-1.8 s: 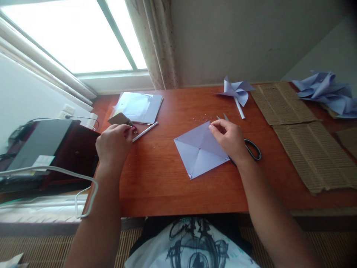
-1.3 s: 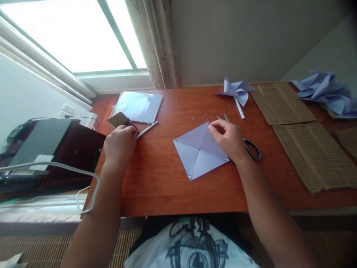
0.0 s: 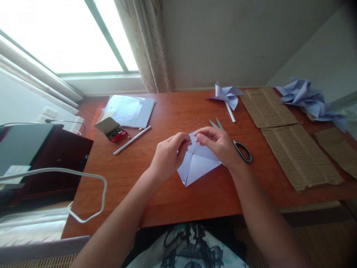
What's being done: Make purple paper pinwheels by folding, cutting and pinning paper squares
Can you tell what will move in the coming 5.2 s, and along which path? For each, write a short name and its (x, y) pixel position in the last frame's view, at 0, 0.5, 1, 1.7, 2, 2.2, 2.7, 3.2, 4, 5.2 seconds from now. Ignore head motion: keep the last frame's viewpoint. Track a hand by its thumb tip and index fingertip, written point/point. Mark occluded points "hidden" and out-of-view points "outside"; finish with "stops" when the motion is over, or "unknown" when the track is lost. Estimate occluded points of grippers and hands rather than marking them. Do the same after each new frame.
purple paper square with diagonal cuts: (193, 155) (193, 155) (193, 155) (193, 155) (193, 155) (193, 155) (193, 155) (193, 155) (193, 158) (197, 149)
left hand: (188, 144)/(190, 145) (187, 146)/(190, 147) (184, 145)/(188, 146) (182, 147)/(187, 146) (185, 144)/(186, 141) (189, 142)/(188, 140) stops
right hand: (197, 136)/(194, 137) (191, 143)/(187, 143) (187, 145)/(185, 144) (188, 143)/(184, 145) (190, 141)/(186, 142) (190, 141)/(185, 142) (193, 141)/(190, 135) (201, 141)/(201, 130) (198, 146)/(197, 143) (203, 135)/(205, 129)

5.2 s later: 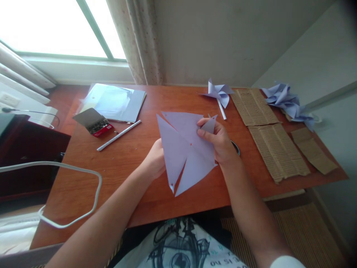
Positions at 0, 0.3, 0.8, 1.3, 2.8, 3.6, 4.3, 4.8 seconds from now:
purple paper square with diagonal cuts: (190, 145) (189, 144) (189, 142) (190, 140) (187, 142) (179, 140) stops
small metal pin: hidden hidden (189, 142) (191, 140) (188, 142) (181, 138) (178, 139) hidden
right hand: (197, 131)/(198, 126) (194, 131)/(195, 126) (193, 132)/(194, 127) (196, 131)/(197, 126) (195, 132)/(193, 127) (196, 131)/(190, 131) (192, 136)/(183, 139) (190, 138)/(185, 138)

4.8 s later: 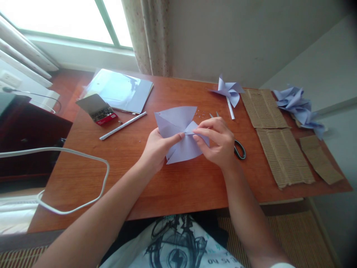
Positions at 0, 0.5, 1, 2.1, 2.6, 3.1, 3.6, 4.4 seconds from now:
purple paper square with diagonal cuts: (185, 135) (182, 131) (167, 123) (178, 130) (190, 145) (192, 148) (192, 148) (190, 147)
left hand: (187, 135)/(182, 127) (183, 130)/(177, 125) (168, 122)/(162, 115) (181, 130)/(175, 124) (188, 147)/(189, 143) (189, 149)/(191, 146) (189, 150)/(192, 144) (192, 148)/(190, 140)
right hand: (198, 134)/(192, 134) (207, 123)/(204, 122) (196, 134)/(195, 137) (215, 123)/(208, 128) (216, 123)/(210, 120) (198, 129)/(191, 120) (202, 130)/(194, 129) (200, 136)/(194, 141)

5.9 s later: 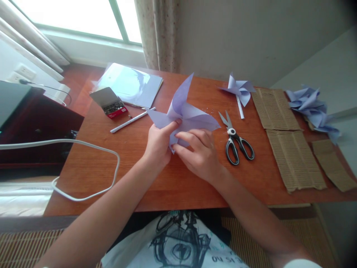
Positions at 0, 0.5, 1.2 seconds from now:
purple paper square with diagonal cuts: (181, 119) (184, 123) (189, 127)
left hand: (183, 121)/(177, 121) (188, 125)/(182, 123) (193, 129)/(187, 126)
right hand: (178, 148)/(173, 148) (187, 137)/(183, 137) (193, 132)/(191, 132)

